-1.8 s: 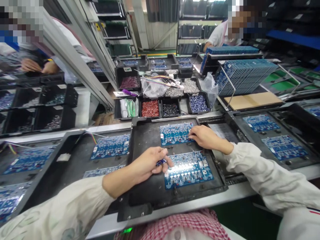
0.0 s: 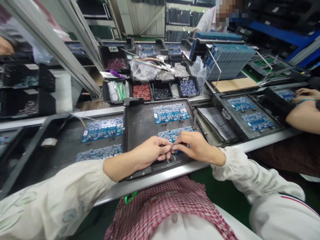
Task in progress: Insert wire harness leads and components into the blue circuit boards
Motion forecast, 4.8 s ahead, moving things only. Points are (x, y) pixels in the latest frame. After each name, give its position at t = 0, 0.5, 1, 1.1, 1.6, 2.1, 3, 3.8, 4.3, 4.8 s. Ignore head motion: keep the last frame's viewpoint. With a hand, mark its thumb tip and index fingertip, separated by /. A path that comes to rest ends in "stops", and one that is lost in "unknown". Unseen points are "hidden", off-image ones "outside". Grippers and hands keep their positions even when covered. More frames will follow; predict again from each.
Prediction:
left hand: (174, 148)/(173, 152) (178, 147)/(174, 149) (183, 148)/(179, 153) (183, 143)/(180, 148) (180, 137)/(183, 139) (188, 80)/(190, 82) (128, 129)/(122, 117) (142, 73)/(142, 73) (151, 77)/(150, 75) (141, 65)/(141, 63)
right hand: (178, 148)/(178, 147) (185, 146)/(182, 149) (185, 150)/(180, 148) (188, 146)/(187, 145) (195, 144)/(194, 146) (199, 141)/(194, 139) (206, 136)/(213, 141) (194, 139)/(203, 145) unknown

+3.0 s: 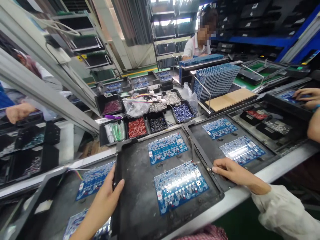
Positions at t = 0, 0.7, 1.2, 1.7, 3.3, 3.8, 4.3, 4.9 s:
left hand: (123, 177)/(118, 162) (135, 109)/(136, 108) (146, 109)/(144, 106) (133, 102)/(133, 101) unknown
right hand: (211, 170)/(222, 174) (198, 176)/(210, 182) unknown

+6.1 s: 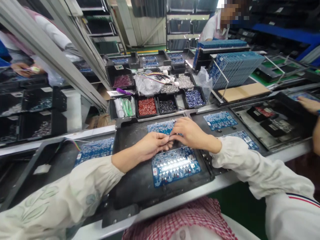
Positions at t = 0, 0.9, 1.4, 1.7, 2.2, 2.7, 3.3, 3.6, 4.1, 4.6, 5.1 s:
multicolored wire harness with white connector: hidden hidden hidden hidden (162, 78) (144, 43) (142, 124) (134, 123) (130, 122) (130, 122) (129, 117)
left hand: (172, 142)/(173, 142) (182, 156)/(179, 152) (172, 147)/(169, 145) (173, 149)/(170, 147) (167, 98)/(169, 99) (146, 48)/(149, 46) (145, 120)/(140, 117) (137, 123)/(132, 119) (129, 119)/(120, 119) (129, 118)/(122, 118) (130, 117)/(123, 116)
right hand: (173, 138)/(174, 138) (183, 152)/(184, 150) (186, 151)/(185, 152) (187, 151)/(184, 152) (196, 109)/(193, 102) (185, 95)/(183, 94) (144, 131)/(151, 135) (157, 150)/(160, 150) (159, 123)/(159, 123) (158, 129)/(160, 129) (146, 128)/(147, 130)

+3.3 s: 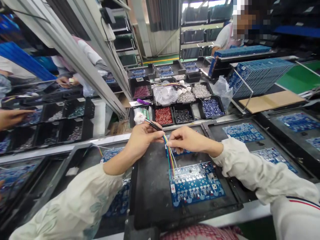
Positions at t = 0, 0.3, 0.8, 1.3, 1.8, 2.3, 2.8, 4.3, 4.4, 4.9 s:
multicolored wire harness with white connector: (162, 135) (155, 135) (149, 131) (149, 131) (148, 127) (149, 127) (152, 127) stops
left hand: (166, 133)/(160, 128) (159, 135)/(153, 130) (150, 130)/(142, 129) (150, 128)/(143, 128) (151, 127)/(144, 126) (150, 127)/(145, 126) (153, 128)/(149, 127) stops
right hand: (165, 144)/(171, 147) (177, 163)/(180, 164) (176, 133)/(176, 132) (175, 139)/(177, 139) (163, 138)/(164, 139) (164, 139)/(166, 140) (163, 136)/(163, 138) (164, 137)/(164, 139) stops

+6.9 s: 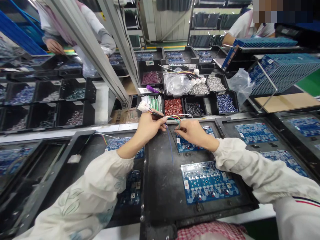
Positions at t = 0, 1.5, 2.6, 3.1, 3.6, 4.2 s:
multicolored wire harness with white connector: (166, 118) (167, 120) (168, 120) (167, 122) (162, 119) (51, 140)
left hand: (167, 119)/(164, 117) (168, 121)/(165, 120) (166, 125)/(167, 125) (161, 133)/(161, 135) (154, 152)/(156, 136) (150, 156)/(156, 144)
right hand: (176, 131)/(177, 132) (178, 130)/(177, 131) (175, 132)/(177, 133) (169, 122)/(167, 121) (253, 213)/(245, 195) (263, 215)/(257, 214)

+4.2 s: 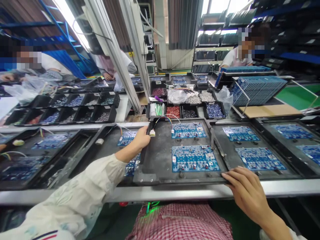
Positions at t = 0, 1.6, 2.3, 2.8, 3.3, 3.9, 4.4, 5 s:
black tray with two blue circuit boards: (181, 148) (105, 160) (93, 153) stops
right hand: (230, 182)/(221, 175) (125, 196)/(123, 189) (98, 224)/(117, 177) (185, 141)/(187, 141) (202, 144)/(203, 144) (195, 112)/(193, 114) (184, 129)/(181, 126) (184, 118)/(185, 120)

